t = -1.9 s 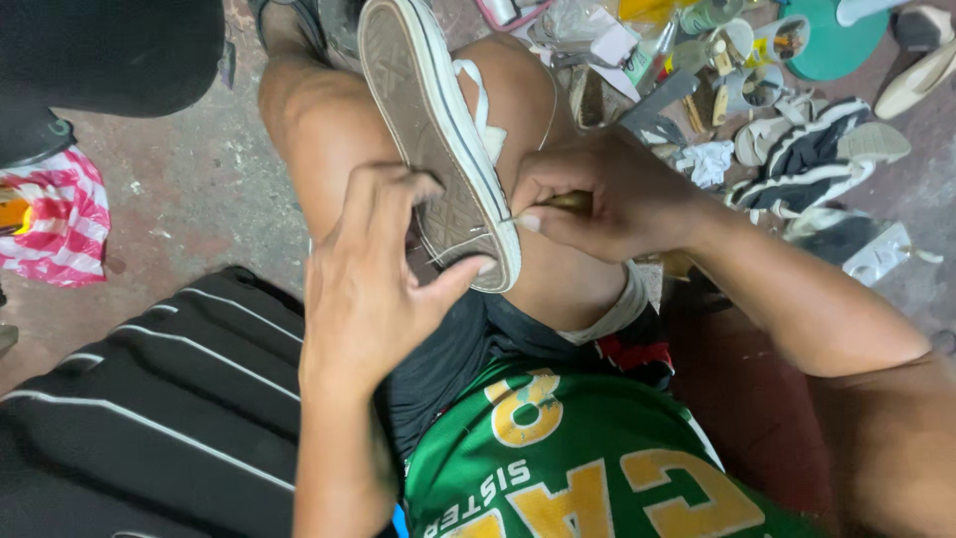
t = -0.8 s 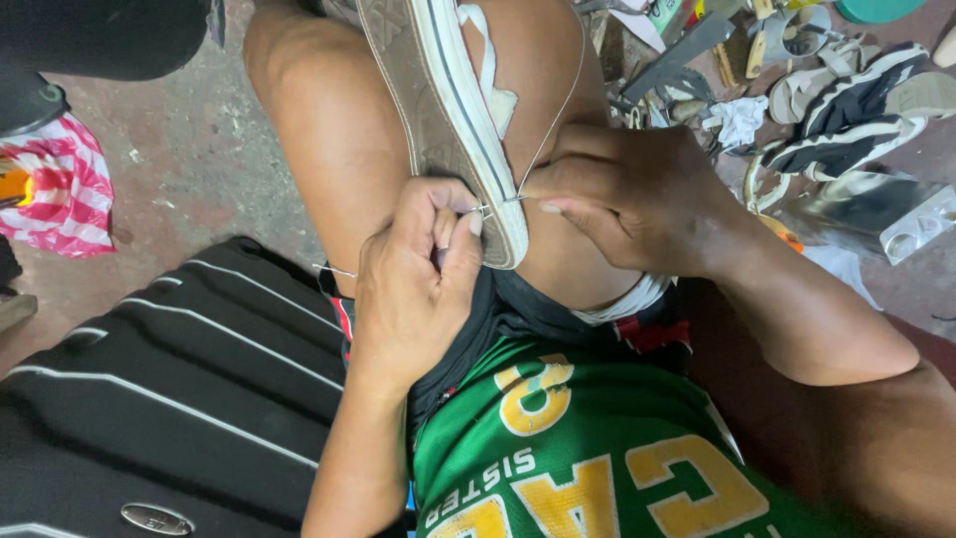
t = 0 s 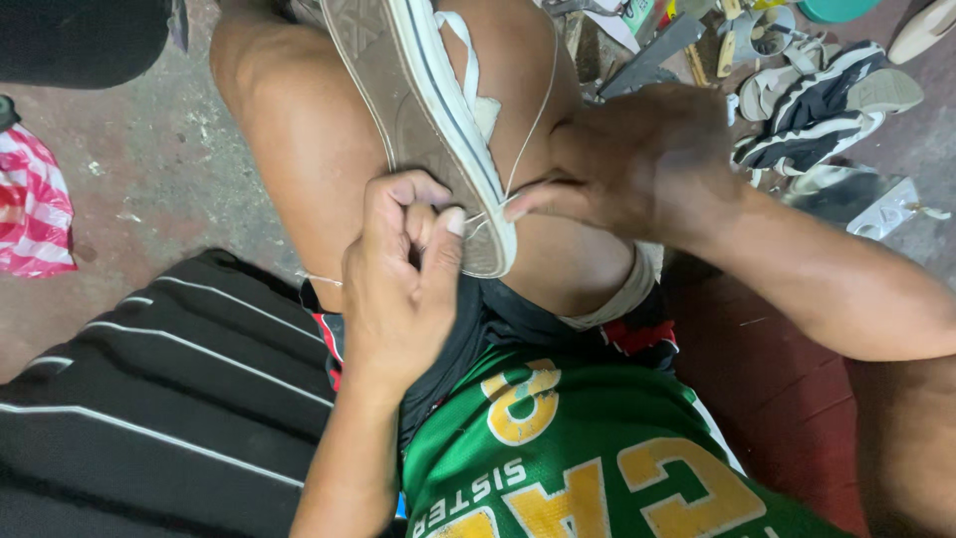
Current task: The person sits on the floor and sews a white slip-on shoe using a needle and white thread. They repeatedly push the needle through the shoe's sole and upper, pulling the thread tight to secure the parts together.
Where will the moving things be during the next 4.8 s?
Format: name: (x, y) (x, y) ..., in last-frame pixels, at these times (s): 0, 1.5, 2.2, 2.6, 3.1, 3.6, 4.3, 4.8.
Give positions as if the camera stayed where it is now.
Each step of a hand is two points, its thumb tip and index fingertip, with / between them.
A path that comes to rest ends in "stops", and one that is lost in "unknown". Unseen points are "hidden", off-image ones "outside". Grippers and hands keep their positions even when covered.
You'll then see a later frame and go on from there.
white shoe with brown sole: (426, 123) (423, 95) (435, 94) (438, 92) (430, 114) (416, 116) (425, 114) (435, 101)
wooden-handled sewing awl: (515, 196) (626, 206) hidden hidden (525, 202) (519, 207) (554, 214) (495, 190)
white thread: (478, 223) (529, 238) (531, 250) (538, 238) (442, 239) (448, 226) (448, 204) (456, 212)
left hand: (460, 219)/(436, 193) (538, 254)/(507, 145) (562, 266)/(482, 118) (473, 260)/(452, 159) (427, 265)/(400, 242) (461, 246)/(410, 245) (428, 233)/(383, 175) (439, 207)/(408, 250)
right hand: (515, 216)/(586, 177) (568, 247)/(576, 227) (888, 18)/(879, 29) (549, 216)/(528, 158) (484, 238)/(492, 161) (472, 239)/(470, 171) (519, 278)/(529, 129) (479, 256)/(483, 148)

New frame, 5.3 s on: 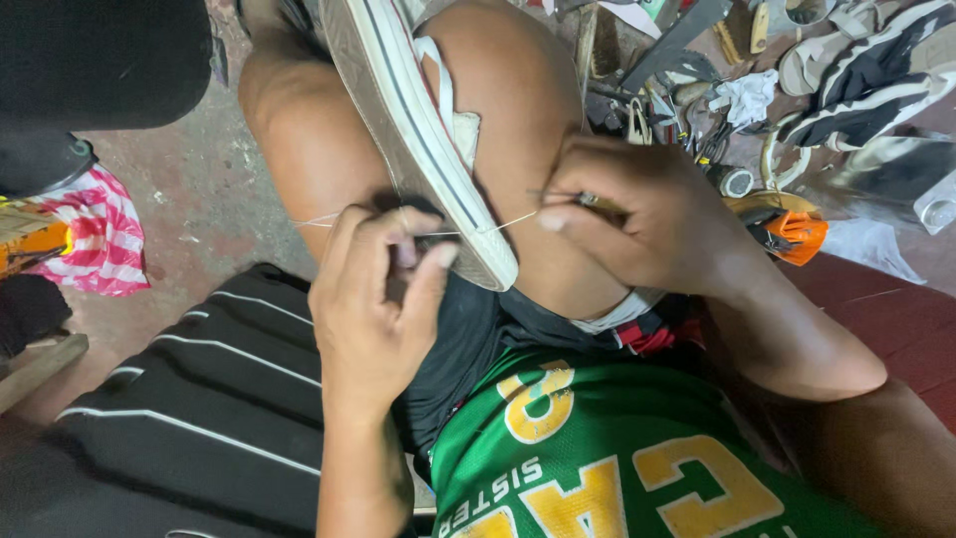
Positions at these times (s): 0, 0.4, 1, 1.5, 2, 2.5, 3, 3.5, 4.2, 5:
white shoe with brown sole: (415, 134) (406, 145) (414, 140) (420, 130) (419, 131) (414, 137) (397, 140) (393, 137) (395, 157) (404, 155)
wooden-handled sewing awl: (580, 197) (533, 168) (611, 173) (534, 241) (532, 243) (537, 215) (541, 187) (529, 189) (508, 197) (494, 213)
white thread: (448, 233) (418, 261) (392, 224) (453, 235) (452, 236) (457, 233) (440, 226) (432, 226) (407, 258) (459, 235)
left hand: (440, 251)/(418, 234) (473, 256)/(398, 270) (288, 236)/(287, 246) (497, 264)/(425, 209) (492, 263)/(423, 210) (496, 250)/(433, 205) (483, 240)/(420, 203) (478, 236)/(414, 201) (354, 276)/(368, 283) (448, 239)/(428, 220)
right hand: (539, 224)/(558, 213) (522, 207)/(530, 239) (631, 124)/(575, 151) (543, 246)/(506, 220) (551, 245)/(508, 221) (559, 249)/(509, 215) (528, 203)/(508, 193) (504, 205)/(504, 197) (532, 204)/(513, 192) (517, 216)/(513, 203)

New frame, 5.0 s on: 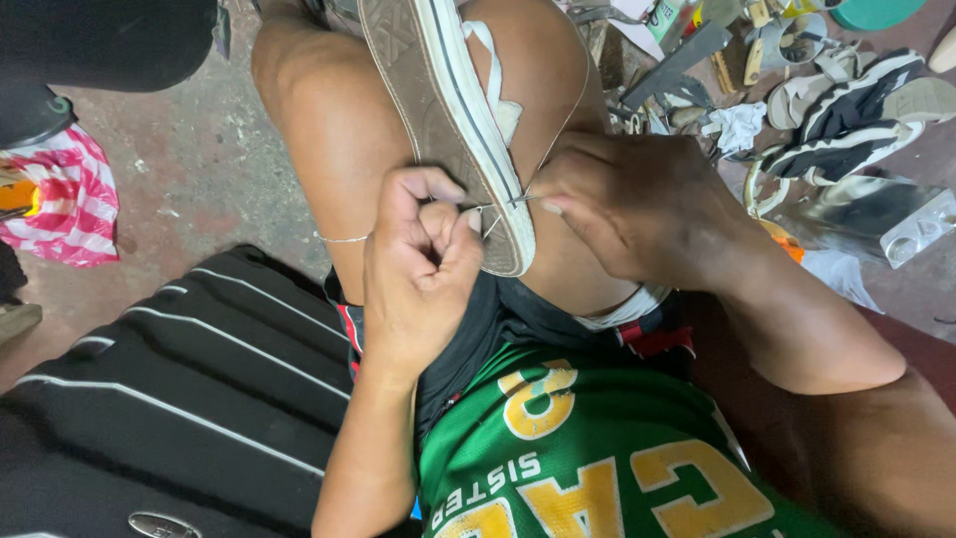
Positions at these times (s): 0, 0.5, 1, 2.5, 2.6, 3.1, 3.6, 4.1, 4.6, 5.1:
white shoe with brown sole: (448, 123) (453, 122) (453, 117) (475, 109) (464, 110) (464, 102) (475, 118) (471, 118) (447, 117) (455, 112)
wooden-handled sewing awl: (526, 197) (532, 200) (656, 150) (595, 186) (594, 194) (547, 220) (580, 209) (617, 197) (550, 197) (546, 201)
white thread: (485, 217) (498, 218) (540, 185) (520, 207) (499, 206) (504, 225) (551, 254) (526, 206) (423, 227) (464, 213)
left hand: (473, 219)/(456, 196) (481, 220)/(462, 198) (530, 228)/(460, 179) (492, 196)/(473, 174) (478, 203)/(459, 161) (557, 237)/(518, 112) (574, 270)/(499, 120) (493, 264)/(483, 171) (382, 246)/(377, 245) (432, 232)/(366, 267)
right hand: (549, 204)/(547, 190) (526, 227)/(576, 196) (595, 172)/(652, 162) (544, 244)/(543, 157) (545, 230)/(549, 178) (537, 232)/(544, 211) unknown

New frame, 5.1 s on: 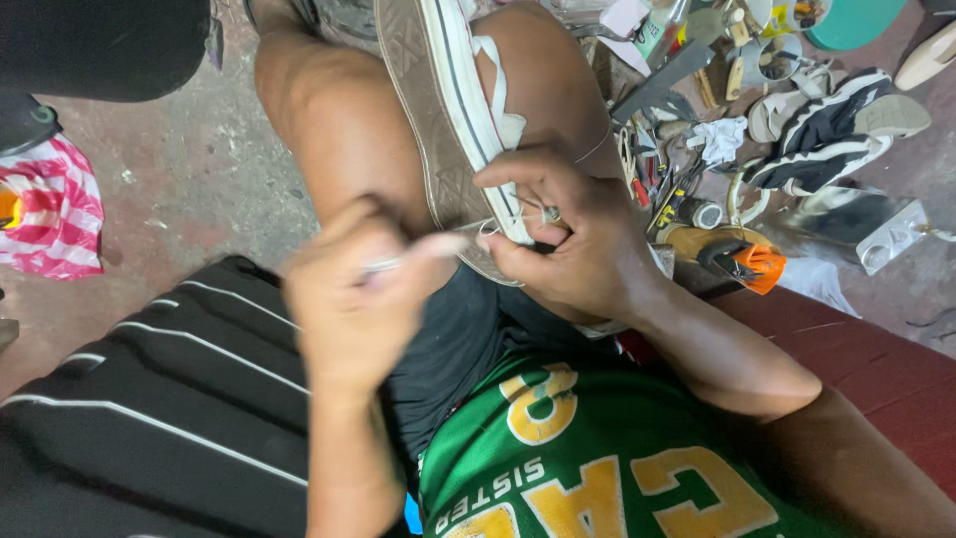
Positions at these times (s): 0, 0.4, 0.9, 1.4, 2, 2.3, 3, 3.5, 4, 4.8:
white shoe with brown sole: (456, 127) (450, 133) (462, 136) (471, 129) (475, 131) (469, 146) (475, 138) (476, 133) (477, 138) (445, 150)
wooden-handled sewing awl: (548, 214) (543, 214) (568, 215) (570, 204) (627, 174) (583, 184) (596, 257) (564, 247) (573, 230) (588, 205)
white thread: (466, 227) (404, 222) (473, 231) (475, 232) (456, 252) (439, 267) (492, 243) (499, 237) (510, 240) (492, 235)
left hand: (434, 247)/(368, 284) (288, 219)/(254, 222) (478, 232)/(438, 257) (416, 231)/(425, 262) (497, 240)/(434, 255) (489, 251)/(427, 265) (538, 270)/(470, 229) (544, 272)/(478, 228) (533, 266)/(479, 234) (519, 256)/(475, 201)
right hand: (490, 244)/(490, 179) (483, 245)/(490, 160) (526, 307)/(545, 151) (523, 278)/(542, 166) (600, 197)/(602, 233) (541, 191)/(553, 224) (586, 253)/(550, 224) (588, 250)/(550, 226) (606, 277)/(561, 222) (569, 216)/(546, 208)

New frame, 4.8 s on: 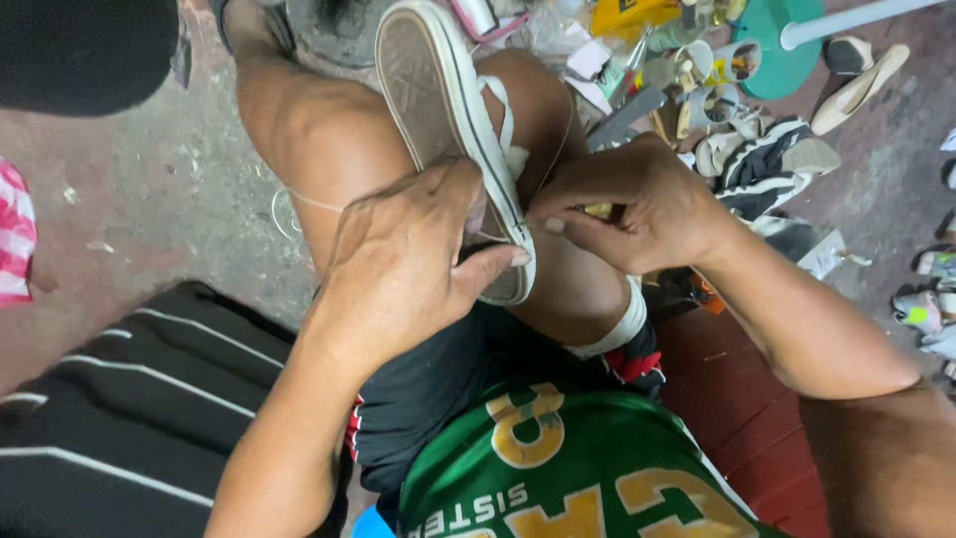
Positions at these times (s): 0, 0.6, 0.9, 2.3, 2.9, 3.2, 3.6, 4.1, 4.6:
white shoe with brown sole: (451, 146) (444, 152) (463, 157) (474, 135) (469, 140) (471, 139) (474, 132) (472, 116) (466, 152)
wooden-handled sewing awl: (580, 211) (555, 190) (582, 184) (536, 221) (542, 227) (549, 214) (679, 198) (586, 234) (529, 250)
white thread: (490, 235) (479, 219) (465, 220) (504, 227) (511, 236) (546, 201) (558, 215) (562, 227) (461, 243)
left hand: (516, 256)/(475, 200) (514, 246)/(448, 200) (485, 260)/(415, 195) (486, 236)/(486, 223) (489, 243)/(480, 225) (513, 238)/(493, 224) (545, 245)/(490, 195) (558, 241)/(562, 222) (409, 247)/(408, 206)
right hand: (560, 222)/(540, 212) (531, 213)/(543, 210) (555, 202)/(574, 201) (553, 240)/(558, 221) (540, 252)/(578, 231) (546, 251)/(610, 234) (614, 200)/(662, 193) (595, 251)/(623, 231) (545, 266)/(547, 251)

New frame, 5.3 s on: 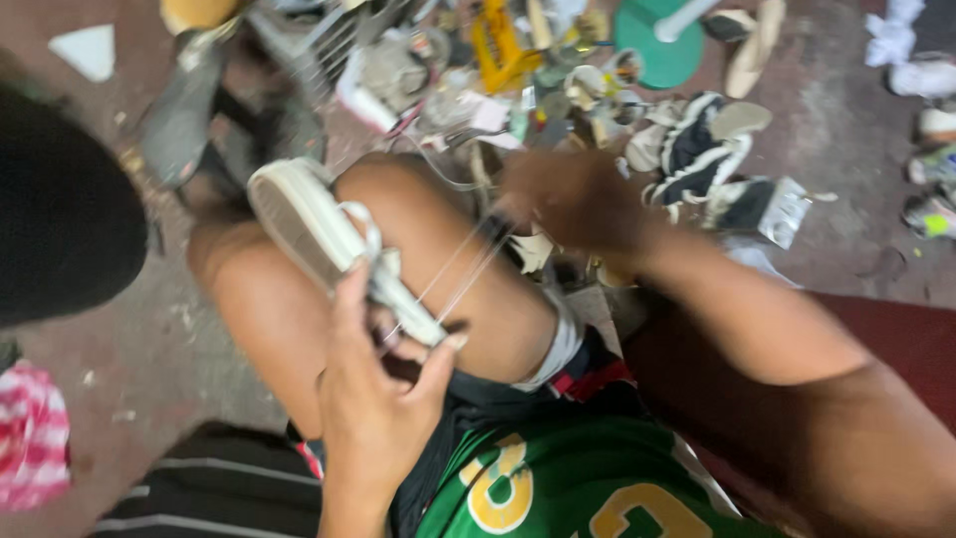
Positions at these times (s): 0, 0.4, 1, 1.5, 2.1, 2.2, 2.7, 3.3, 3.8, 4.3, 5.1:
white shoe with brown sole: (344, 251) (358, 264) (366, 255) (361, 260) (364, 263) (367, 266) (364, 269) (377, 260) (373, 253) (373, 256) (378, 275)
wooden-handled sewing awl: (542, 198) (592, 138) (504, 284) (461, 301) (465, 308) (467, 310) (461, 308) (530, 306) hidden hidden (498, 277)
white thread: (456, 291) (446, 291) (439, 304) (407, 315) (394, 333) (402, 323) (350, 347) (398, 338) (382, 340) (379, 357) (404, 337)
left hand: (448, 351)/(358, 274) (467, 349)/(370, 262) (380, 358)/(359, 307) (398, 333)/(378, 326) (336, 356)/(352, 355) (378, 347)/(369, 338) (249, 383)/(219, 421) (410, 344)/(369, 363) (333, 347)/(349, 374) (421, 337)/(378, 349) (445, 354)/(376, 345)
right hand: (508, 217)/(512, 209) (604, 154)/(595, 122) (485, 319)/(455, 267) (432, 339)/(419, 277) (429, 342)/(413, 287) (429, 344)/(413, 290) (421, 341)/(411, 290) (486, 385)/(457, 248) (429, 357)/(428, 261) (472, 280)/(479, 301) (499, 246)/(484, 277)

